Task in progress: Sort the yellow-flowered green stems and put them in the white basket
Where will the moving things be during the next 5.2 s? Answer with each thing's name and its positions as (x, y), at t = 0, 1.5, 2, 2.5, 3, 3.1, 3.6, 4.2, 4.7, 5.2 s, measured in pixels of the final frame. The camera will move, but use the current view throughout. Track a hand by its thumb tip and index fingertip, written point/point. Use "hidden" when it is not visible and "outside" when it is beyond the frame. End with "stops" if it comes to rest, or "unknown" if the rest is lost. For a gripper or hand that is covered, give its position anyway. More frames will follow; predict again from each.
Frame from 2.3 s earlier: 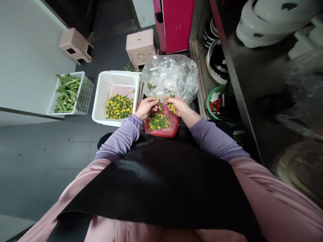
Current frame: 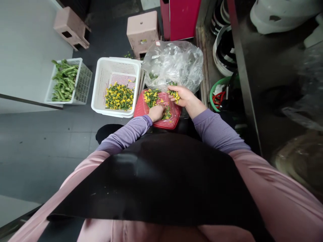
bunch of yellow-flowered stems: (174, 96) (168, 104) (170, 100) (173, 97) (172, 99) (171, 100) (167, 105) (166, 104) (170, 100) (167, 107)
left hand: (164, 113)/(163, 112) (164, 98)/(158, 99) (158, 97)/(158, 97) (153, 102)/(151, 105) unknown
right hand: (164, 87)/(168, 89) (157, 98)/(160, 99) (159, 98)/(161, 96) (161, 90)/(166, 92) (162, 95)/(164, 93) (162, 97)/(162, 94) (158, 99)/(161, 97) (157, 97)/(160, 97) (163, 94)/(164, 92) (156, 101)/(158, 100)

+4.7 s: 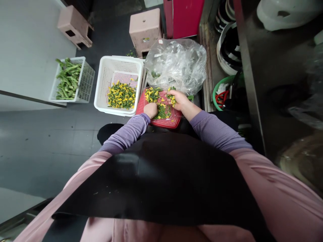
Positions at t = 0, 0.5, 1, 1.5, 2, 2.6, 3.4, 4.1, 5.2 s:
bunch of yellow-flowered stems: (172, 99) (169, 106) (170, 105) stops
left hand: (157, 110)/(157, 110) (161, 101)/(159, 99) (157, 98)/(158, 100) (151, 110)/(152, 110) (159, 102)/(157, 102) (159, 98)/(158, 100) (156, 112)/(157, 112) (160, 106)/(160, 103) (162, 101)/(161, 101)
right hand: (165, 93)/(166, 91) (157, 99)/(160, 99) (158, 100)/(160, 97) (159, 96)/(160, 94) (159, 100)/(161, 99) (158, 100)/(159, 96) (160, 97)/(160, 95) (160, 94)/(162, 92) (159, 95)/(161, 94)

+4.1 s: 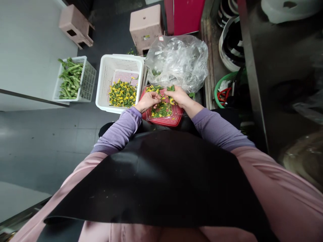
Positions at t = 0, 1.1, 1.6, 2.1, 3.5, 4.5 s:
left hand: (161, 104)/(160, 101) (163, 99)/(162, 99) (161, 111)/(164, 111) (160, 104)/(160, 103) (158, 101)/(159, 104) (162, 98)/(164, 94)
right hand: (161, 92)/(163, 90) (160, 92)/(162, 92) (164, 89)/(165, 89) (161, 96)/(162, 91) (163, 93)/(165, 92) (160, 99)/(161, 97)

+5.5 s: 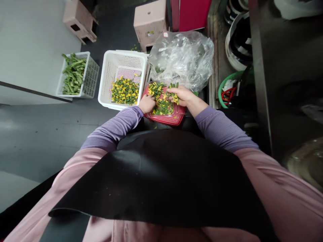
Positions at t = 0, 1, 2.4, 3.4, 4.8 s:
bunch of yellow-flowered stems: (174, 97) (174, 98) (178, 97) (176, 108) (137, 79)
left hand: (153, 104)/(154, 107) (166, 95)/(166, 93) (155, 102)/(158, 99) (164, 107)/(166, 108) (142, 109)/(144, 109)
right hand: (164, 91)/(165, 91) (164, 92)/(165, 90) (170, 90)/(171, 89) (165, 105)/(165, 103) (120, 70)/(124, 73)

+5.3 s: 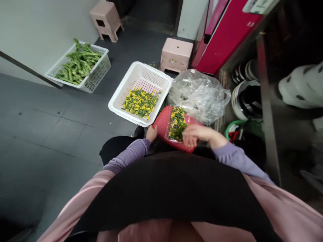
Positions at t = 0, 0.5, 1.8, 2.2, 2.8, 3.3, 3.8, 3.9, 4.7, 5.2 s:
red plastic basket: (176, 128) (178, 132) (177, 143) stops
clear plastic tray of flower stems: (178, 124) (181, 128) (176, 146) stops
left hand: (156, 126)/(156, 127) (157, 132)/(155, 133) (162, 147)/(166, 144) (165, 135)/(168, 134) (184, 150)/(183, 149) (185, 146)/(181, 148) (185, 147)/(182, 148) (184, 147)/(182, 147) (184, 150)/(181, 153) (180, 151)/(179, 152)
right hand: (177, 130)/(180, 133) (191, 157)/(192, 154) (180, 151)/(179, 150) (172, 139)/(172, 136) (179, 144)/(182, 144) (184, 144)/(187, 144) (185, 146)/(186, 145) (186, 146)/(187, 145) (185, 143)/(189, 145) (179, 145)/(183, 145)

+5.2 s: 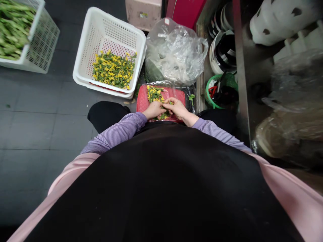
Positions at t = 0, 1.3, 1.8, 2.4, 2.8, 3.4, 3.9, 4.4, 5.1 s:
small bunch of green flower sprigs: (171, 104) (175, 103) (177, 101) hidden hidden (174, 101) (171, 103) (169, 104) (181, 96)
left hand: (165, 111)/(164, 111) (162, 99)/(163, 103) (160, 110)/(166, 110) (156, 99)/(158, 98) (166, 112)/(164, 115) (156, 91)/(157, 93) (159, 99)/(160, 100) (165, 107)/(165, 109) (161, 93)/(159, 94)
right hand: (162, 104)/(166, 104) (170, 94)/(170, 98) (172, 94)/(171, 94) (162, 107)/(162, 105) (168, 111)/(168, 110) (167, 95)/(168, 97) (166, 100)/(166, 100) (166, 108)/(169, 108) (172, 90)/(178, 92)

